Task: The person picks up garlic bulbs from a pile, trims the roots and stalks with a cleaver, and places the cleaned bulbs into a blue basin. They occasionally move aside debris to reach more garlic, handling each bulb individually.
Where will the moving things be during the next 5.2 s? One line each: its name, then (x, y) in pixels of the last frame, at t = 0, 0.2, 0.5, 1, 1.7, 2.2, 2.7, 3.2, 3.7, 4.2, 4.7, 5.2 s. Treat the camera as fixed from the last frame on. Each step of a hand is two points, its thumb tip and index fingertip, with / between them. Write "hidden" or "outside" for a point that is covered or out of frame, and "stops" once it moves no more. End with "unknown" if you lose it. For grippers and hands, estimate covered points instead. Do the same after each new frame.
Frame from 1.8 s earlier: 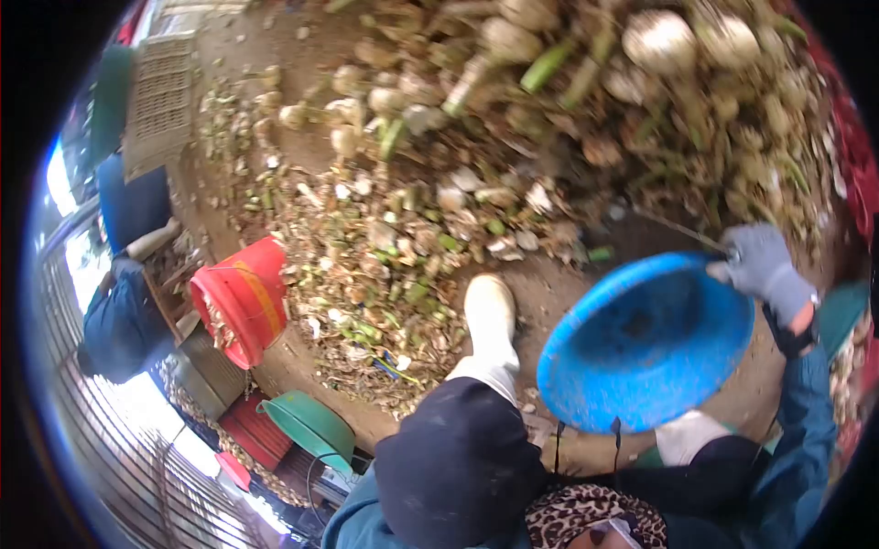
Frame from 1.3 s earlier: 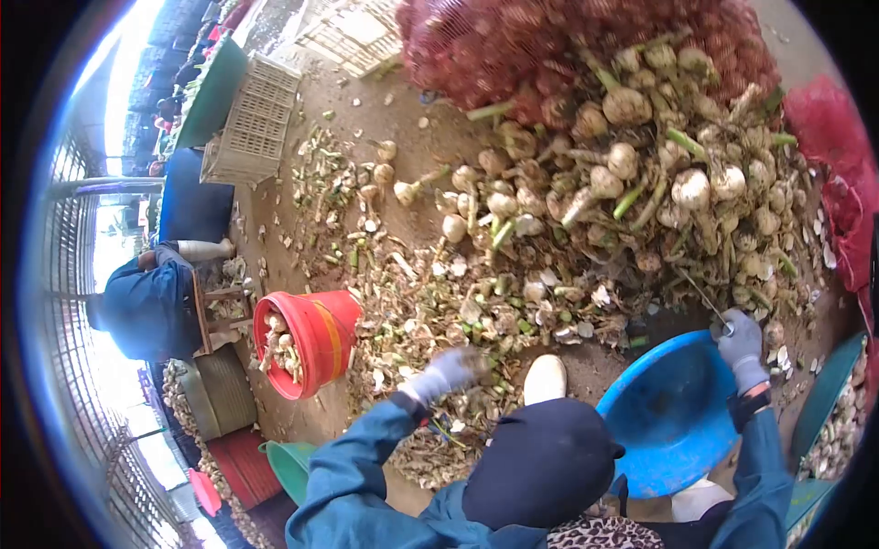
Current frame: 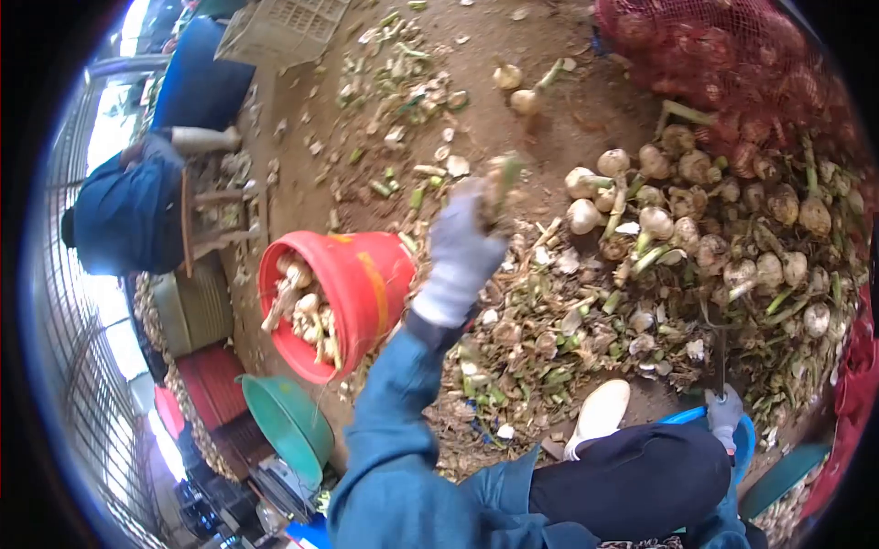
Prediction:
blue plastic basin: (714, 442) (720, 442) (675, 464) (667, 457) stops
steel cleaver: (720, 360) (706, 367) (695, 388) (692, 385) (622, 385) (740, 358) (727, 391) (687, 347) (660, 381) (766, 360) (729, 370) (731, 357)
garlic bulb with green stalk: (490, 209) (310, 299) (423, 384) (653, 394) (633, 337) (670, 442) (723, 475) stops
garlic bulb with yellow-green stalk: hidden hidden hidden (604, 206) (604, 206) (604, 206) (656, 219) (671, 352) (665, 349) (675, 392) (701, 461) (676, 502)
white garlic bulb with long stalk: hidden hidden hidden (702, 297) (702, 297) (702, 297) (702, 297) (702, 297) (702, 297) (702, 297) (702, 297) (657, 264)
left hand: (498, 213)/(486, 178) (314, 279)/(293, 251) (412, 370)/(412, 352) (659, 398)/(658, 388) (630, 352)/(643, 341) (677, 444)/(696, 429) (655, 256)/(667, 223) (661, 376)/(668, 339) (656, 367)/(660, 358) (680, 397)/(686, 372) (702, 455)/(706, 438) (623, 284)/(618, 260)
right hand: (709, 393)/(716, 393) (699, 394)/(706, 392) (683, 412)/(693, 407) (691, 404)/(700, 390) (664, 398)/(668, 385) (743, 397)/(746, 390) (728, 413)/(732, 405) (689, 396)/(693, 380) (687, 414)/(694, 400) (733, 396)/(730, 394) (736, 405)/(735, 392) (715, 403)/(717, 398)

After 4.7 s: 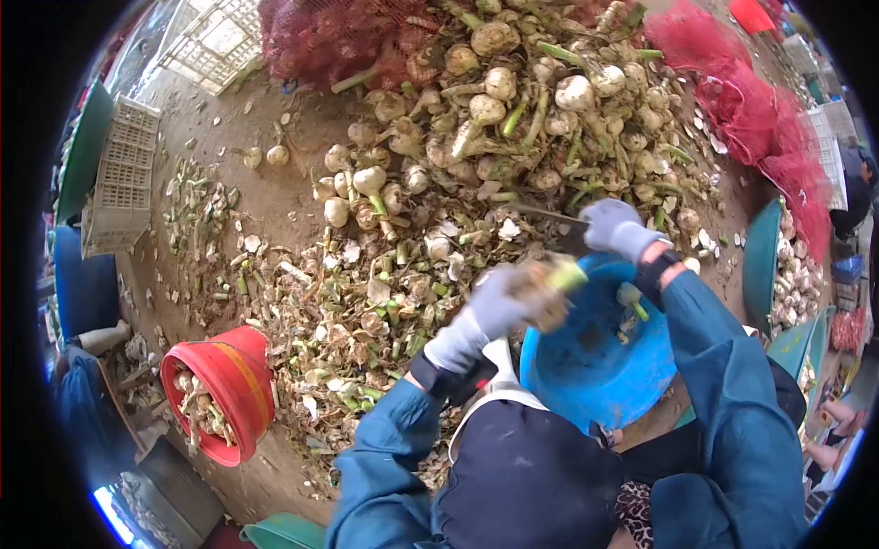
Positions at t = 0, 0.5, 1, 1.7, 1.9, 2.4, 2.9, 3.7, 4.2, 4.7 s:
steel cleaver: (547, 214) (525, 200) (449, 270) (541, 220) (539, 160) (510, 208) (540, 218) (503, 234) (444, 289) (475, 263)
garlic bulb with yellow-green stalk: (541, 292) (566, 360) stops
white garlic bulb with long stalk: (369, 180) (377, 191) (453, 251) (445, 289) (522, 231) (511, 246) (506, 286) (557, 346) stops
brownish garlic bulb: hidden (375, 227) (375, 227) (375, 227) (375, 227) (375, 227) (375, 227) (458, 291) (443, 262) (468, 254)
left hand: (548, 289)/(548, 275) (378, 230)/(364, 216) (480, 276)/(470, 257) (473, 276)/(466, 264) (494, 259)/(472, 212) (482, 242)/(506, 229) (521, 299)/(524, 257) (453, 264)/(452, 249) (432, 277)/(444, 263) (492, 269)/(494, 254)
right hand: (588, 233)/(580, 226) (551, 247)/(556, 243) (510, 276)/(507, 262) (555, 244)/(554, 237) (537, 201)/(526, 214) (560, 237)/(551, 234) (583, 231)/(577, 222) (533, 245)/(533, 238) (506, 282)/(499, 268) (534, 268)/(524, 248)

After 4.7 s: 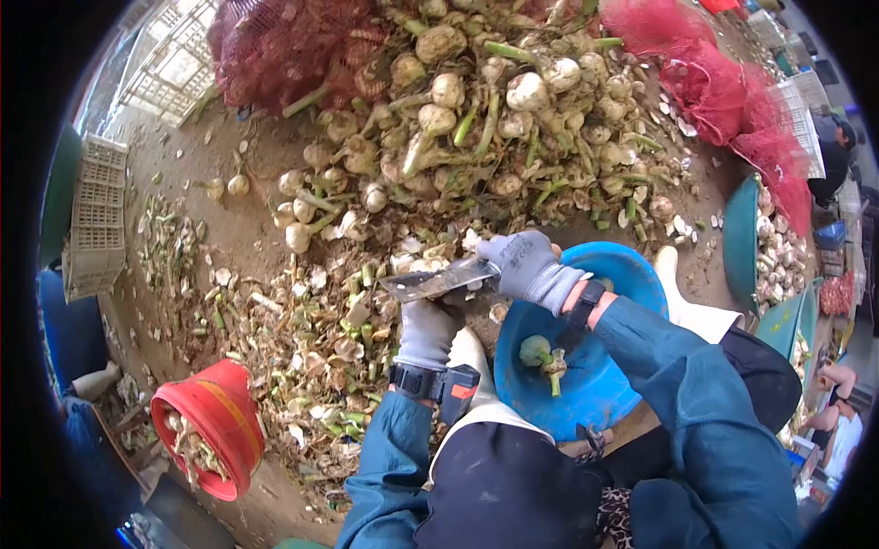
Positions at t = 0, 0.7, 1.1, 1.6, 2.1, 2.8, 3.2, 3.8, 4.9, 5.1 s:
steel cleaver: (437, 280) (557, 207) (565, 209) (569, 211) (389, 270) (387, 317) (445, 228) (505, 209) (402, 309) (396, 306)
brownish garlic bulb: (431, 270) (551, 321) stops
pale garlic bulb: (354, 226) (344, 231) (158, 420) (204, 472) stops
round white garlic bulb: (298, 237) (298, 237) (298, 237) (292, 238) (405, 308) (404, 279) (404, 290) hidden (575, 347) (575, 347)
white garlic bulb with green stalk: (305, 210) (305, 210) (305, 210) (305, 210) (305, 210) (305, 210) (305, 210) (284, 215) (395, 280) (400, 283)
garlic bulb with thin stalk: (284, 215) (284, 215) (284, 215) (284, 215) (284, 215) (284, 215) (284, 215) (269, 218) (343, 247) (343, 247)
left hand: (454, 286)/(455, 270) (377, 247)/(352, 215) (159, 409)/(142, 409) (311, 246)/(285, 225) (399, 295)/(398, 279) (444, 302)/(431, 279) (400, 286)/(417, 281) (290, 216)/(279, 206) (383, 280)/(399, 272) (391, 288)/(408, 275)
right hand: (498, 280)/(486, 259) (579, 238)/(587, 233) (580, 237)/(586, 232) (581, 240)/(587, 237) (448, 277)/(444, 265) (446, 304)/(437, 285) (501, 253)/(496, 241) (535, 244)/(539, 236) (462, 294)/(456, 285) (459, 293)/(449, 279)

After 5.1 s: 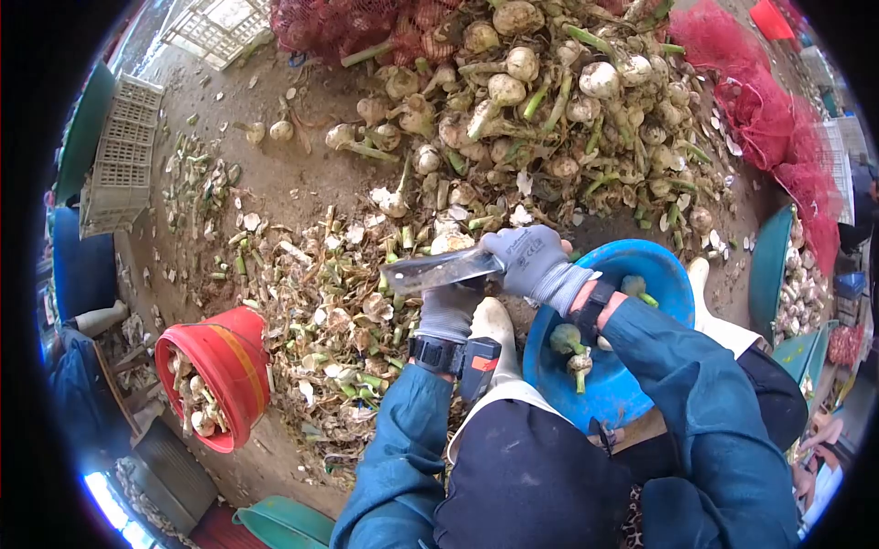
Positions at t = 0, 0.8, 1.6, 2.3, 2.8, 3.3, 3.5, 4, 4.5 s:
steel cleaver: (439, 270) (548, 193) (551, 188) (503, 200) (550, 191) (441, 236) (547, 215) (437, 272) (550, 190)
white garlic bulb with green stalk: (450, 247) (567, 367) stops
garlic bulb with thin stalk: (391, 203) (391, 203) (439, 251) (450, 246) (567, 312) stops
small white garlic bulb: (426, 158) (426, 158) (426, 158) (426, 158) (431, 163) (452, 271) (447, 271) (451, 244) (457, 274)
left hand: (434, 251)/(454, 241) (521, 271)/(511, 250) (422, 227)/(435, 229) (452, 246)/(467, 236) (447, 178)/(424, 163) (450, 250)/(453, 245) (442, 244)/(449, 239) (493, 265)/(479, 248) (487, 272)/(498, 262)
right hand: (506, 267)/(498, 250) (574, 223)/(575, 211) (580, 226)/(581, 218) (555, 233)/(556, 221) (582, 231)/(587, 221) (509, 245)/(508, 233) (563, 231)/(562, 224) (498, 273)/(496, 254) (580, 226)/(581, 217)

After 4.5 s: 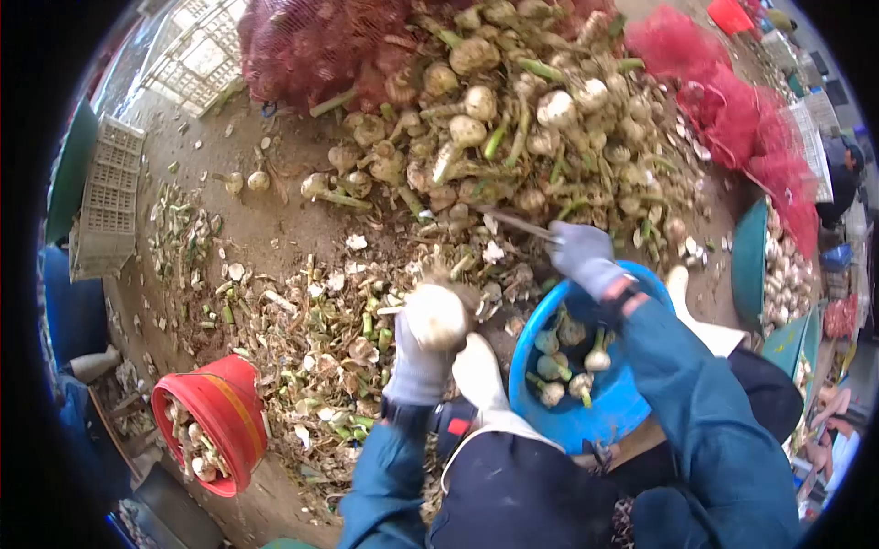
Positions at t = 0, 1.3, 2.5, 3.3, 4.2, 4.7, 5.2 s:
steel cleaver: (518, 224) (457, 279) (529, 222) (468, 249) (528, 182) (466, 181) (451, 255)
small white garlic bulb: (434, 316) (555, 367) (555, 367) hidden hidden hidden hidden
garlic bulb with pale stalk: hidden (457, 271) (567, 353) hidden hidden hidden hidden
large garlic bulb with green stalk: hidden (397, 254) (395, 250) (441, 263) (433, 291) (472, 278) (426, 283)
left hand: (460, 313)/(470, 301) (482, 286)/(473, 273) (390, 275)/(376, 253) (463, 280)/(448, 257) (435, 291)/(439, 266) (488, 293)/(450, 261) (405, 268)/(423, 261)
right hand: (550, 255)/(550, 247) (519, 286)/(514, 272) (556, 265)/(559, 259) (510, 279)/(504, 266) (526, 229)/(526, 238) (469, 254)/(467, 242) (497, 260)/(488, 252)

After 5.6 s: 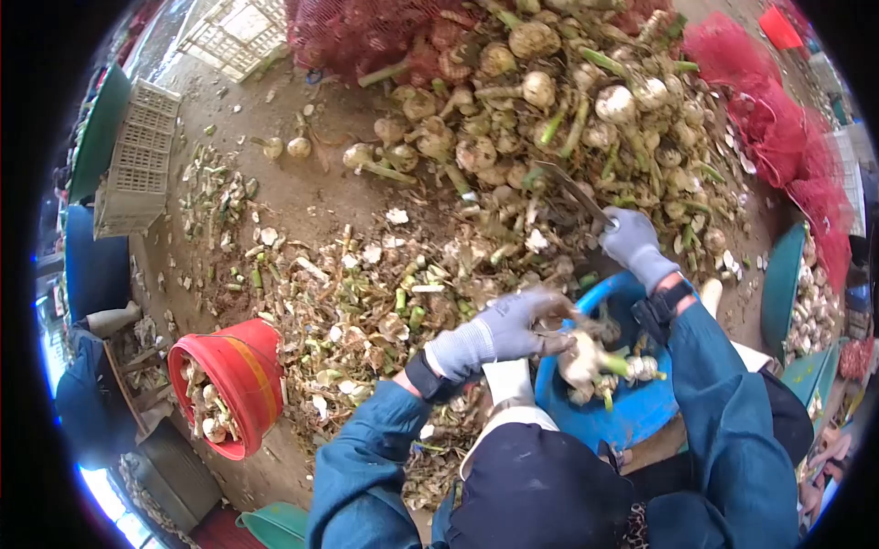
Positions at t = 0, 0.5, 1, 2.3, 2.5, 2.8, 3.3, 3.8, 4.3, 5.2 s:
steel cleaver: (575, 194) (565, 208) (516, 236) (560, 193) (541, 195) (495, 249) (481, 277) (554, 172) (522, 230) (497, 247)
garlic bulb with long green stalk: (358, 156) (351, 167) (461, 296) (628, 373) stops
tan garlic bulb with pale stalk: hidden hidden (399, 154) (395, 153) (419, 174) (482, 263) (478, 271) (540, 266) (615, 327) hidden
garlic bulb with thick stalk: hidden hidden hidden hidden hidden hidden hidden hidden (524, 271) (504, 300)
left hand: (547, 310)/(552, 288) (373, 175)/(364, 151) (442, 266)/(459, 266) (405, 171)/(390, 153) (416, 200)/(408, 204) (502, 278)/(482, 255) (501, 289)/(497, 277) (517, 278)/(512, 233) (540, 263)/(534, 258) (499, 279)/(505, 280)
right hand: (604, 232)/(599, 227) (592, 242)/(592, 235) (535, 250)/(531, 240) (583, 236)/(587, 229) (563, 238)/(567, 234) (534, 276)/(529, 262) (539, 283)/(534, 268) (546, 220)/(542, 230) (582, 243)/(569, 234) (555, 267)/(553, 258)

